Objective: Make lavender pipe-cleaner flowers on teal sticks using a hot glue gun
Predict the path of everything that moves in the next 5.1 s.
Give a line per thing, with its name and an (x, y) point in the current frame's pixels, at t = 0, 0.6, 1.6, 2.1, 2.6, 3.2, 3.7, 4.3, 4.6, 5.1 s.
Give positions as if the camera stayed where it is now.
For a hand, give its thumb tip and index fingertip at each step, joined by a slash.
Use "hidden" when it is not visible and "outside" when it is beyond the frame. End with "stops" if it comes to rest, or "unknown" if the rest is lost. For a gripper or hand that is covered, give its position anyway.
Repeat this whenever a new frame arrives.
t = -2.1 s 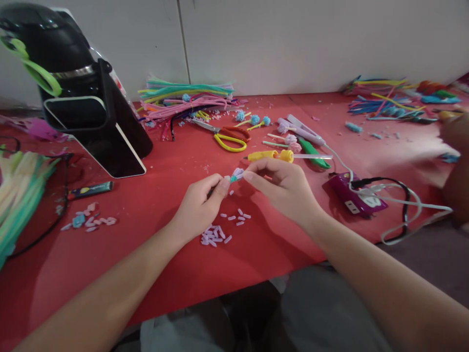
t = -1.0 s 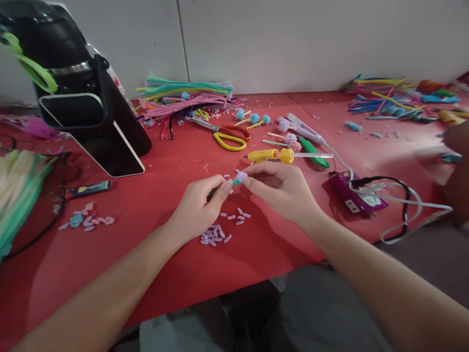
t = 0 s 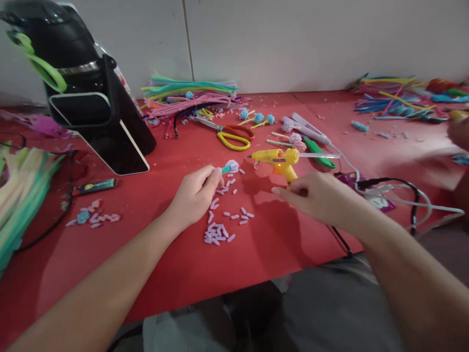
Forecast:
lavender pipe-cleaner flower on teal stick: (229, 168) (219, 168) (218, 168) (220, 165) (220, 164) (219, 163) (218, 160) (226, 164) (230, 167) (230, 163)
yellow hot glue gun: (278, 160) (267, 164) (263, 166) (276, 159) (281, 156) stops
left hand: (174, 163)/(172, 182) (168, 162)/(160, 179) (168, 161)/(160, 179) (169, 159)/(162, 177) (169, 159)/(165, 176) (168, 157)/(165, 174) (166, 156)/(165, 172) (174, 160)/(173, 178) (180, 162)/(169, 185) (181, 163)/(174, 183)
right hand: (224, 181)/(255, 196) (211, 171)/(217, 175) (209, 174)/(212, 176) (222, 163)/(222, 161) (240, 179)/(266, 186) (179, 186)/(173, 191) (187, 179)/(180, 179) (187, 175)/(187, 181) (185, 178)/(186, 183) (186, 175)/(188, 186)

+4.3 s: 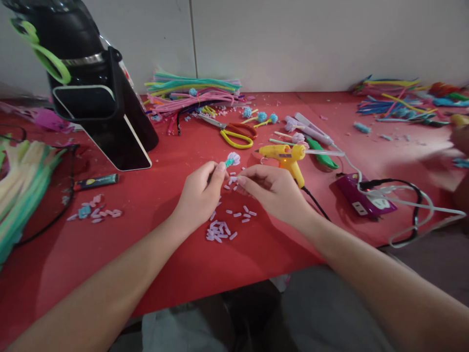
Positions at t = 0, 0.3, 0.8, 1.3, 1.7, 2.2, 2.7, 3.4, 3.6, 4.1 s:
lavender pipe-cleaner flower on teal stick: (230, 162) (235, 165) (235, 161) (236, 165) (240, 170) (241, 173) (243, 176) stops
short lavender pipe-cleaner piece: (236, 178) (235, 181) (234, 180) (249, 167) (246, 173) stops
left hand: (178, 157)/(176, 175) (184, 159)/(173, 182) (185, 160)/(178, 180) (186, 161)/(176, 183) (191, 167)/(179, 186) (192, 170)/(181, 189) (193, 172)/(184, 189) (194, 173)/(184, 190) stops
right hand: (191, 172)/(191, 179) (189, 176)/(190, 180) (190, 172)/(192, 183) (205, 163)/(209, 170) (202, 167)/(205, 176) (203, 164)/(206, 174) (208, 165)/(208, 169) (205, 168)/(204, 170) stops

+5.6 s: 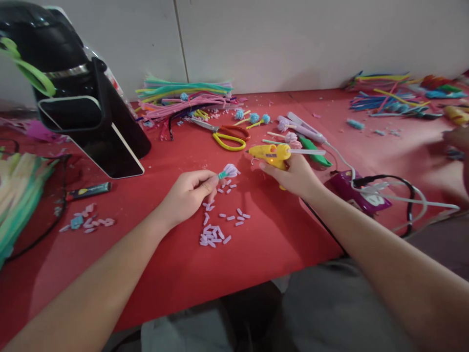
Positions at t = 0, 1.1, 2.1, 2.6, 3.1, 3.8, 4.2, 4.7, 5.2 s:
lavender pipe-cleaner flower on teal stick: (225, 173) (211, 169) (212, 169) (214, 167) (211, 162) (210, 158) (208, 157) (212, 161) (218, 162)
yellow hot glue gun: (273, 155) (252, 169) (252, 168) (272, 158) stops
left hand: (173, 172)/(164, 193) (159, 169)/(160, 182) (159, 168)/(159, 182) (162, 165)/(161, 179) (160, 162)/(161, 174) (158, 161)/(162, 171) (156, 160)/(161, 170) (160, 162)/(163, 174) (169, 163)/(171, 176)
right hand: (213, 158)/(217, 157) (199, 173)/(201, 175) (200, 172)/(202, 174) (217, 161)/(221, 157) unknown

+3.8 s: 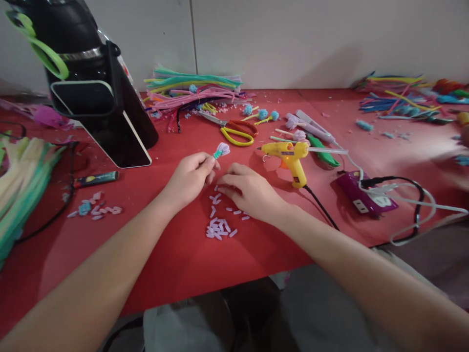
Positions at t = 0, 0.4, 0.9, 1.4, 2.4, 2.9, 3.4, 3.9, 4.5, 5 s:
lavender pipe-cleaner flower on teal stick: (219, 153) (217, 152) (222, 156) (229, 156) (234, 161) (238, 162) (238, 164) (242, 168) (242, 172) (243, 173)
short lavender pipe-cleaner piece: hidden hidden (233, 181) (235, 177) (237, 173) (242, 171) (247, 174) (251, 168) stops
left hand: (167, 153)/(170, 163) (165, 152)/(169, 162) (169, 154)/(172, 166) (178, 155)/(179, 169) (188, 162)/(185, 179) (192, 164)/(185, 183) (191, 165)/(181, 184) (193, 169)/(182, 186) (194, 172)/(183, 189) (193, 173)/(182, 189)
right hand: (178, 180)/(169, 182) (178, 180)/(166, 181) (190, 177)/(185, 173) (190, 171)/(190, 170) (194, 165)/(193, 174) (192, 165)/(194, 182) (202, 166)/(205, 173) (209, 162)/(206, 165) (207, 163)/(206, 166) (209, 160)/(214, 168)

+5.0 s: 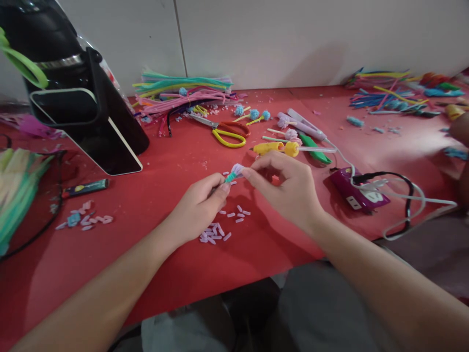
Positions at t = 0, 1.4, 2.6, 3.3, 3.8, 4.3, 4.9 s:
lavender pipe-cleaner flower on teal stick: (233, 175) (234, 177) (235, 179) (236, 180) (236, 179) (236, 179) (217, 167)
yellow hot glue gun: (279, 149) (279, 149) (279, 149) (279, 149) (279, 149) (279, 149) (269, 159)
left hand: (184, 177)/(174, 194) (184, 180)/(173, 193) (186, 180)/(172, 198) (187, 182)/(173, 197) (188, 182)/(173, 198) (188, 181)/(173, 198) (168, 167)/(158, 190)
right hand: (199, 164)/(204, 171) (202, 172)/(201, 178) (206, 168)/(205, 171) (198, 173)/(196, 173) (196, 175)/(196, 171) (194, 172)/(197, 170) unknown

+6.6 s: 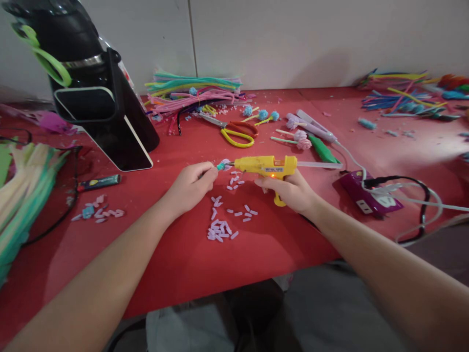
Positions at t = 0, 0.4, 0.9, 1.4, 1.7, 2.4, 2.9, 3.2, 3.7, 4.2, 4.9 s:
lavender pipe-cleaner flower on teal stick: (221, 166) (221, 166) (222, 162) (222, 161) (222, 161) (227, 158) (236, 163) (237, 163) (235, 162) (238, 164) (245, 172)
yellow hot glue gun: (269, 167) (270, 166) (291, 153) stops
short lavender pipe-cleaner piece: hidden hidden hidden hidden hidden (246, 174) (241, 176) (240, 178) (237, 184) (243, 179) (255, 167)
left hand: (171, 163)/(159, 180) (170, 162)/(159, 179) (170, 162)/(161, 177) (171, 161)/(162, 175) (171, 161)/(162, 174) (176, 159)/(170, 177) (187, 163)/(179, 184) (189, 162)/(180, 184) (189, 163)/(179, 185) (189, 164)/(179, 187) (195, 172)/(181, 191)
right hand: (209, 175)/(208, 174) (210, 172)/(214, 176) (227, 156)/(233, 151) (215, 180)/(220, 184) (190, 171)/(188, 172) (199, 171)/(198, 172) (196, 169)/(193, 174) (193, 171)/(191, 175) (191, 173)/(191, 182) (200, 168)/(202, 177) (211, 159)/(212, 165)

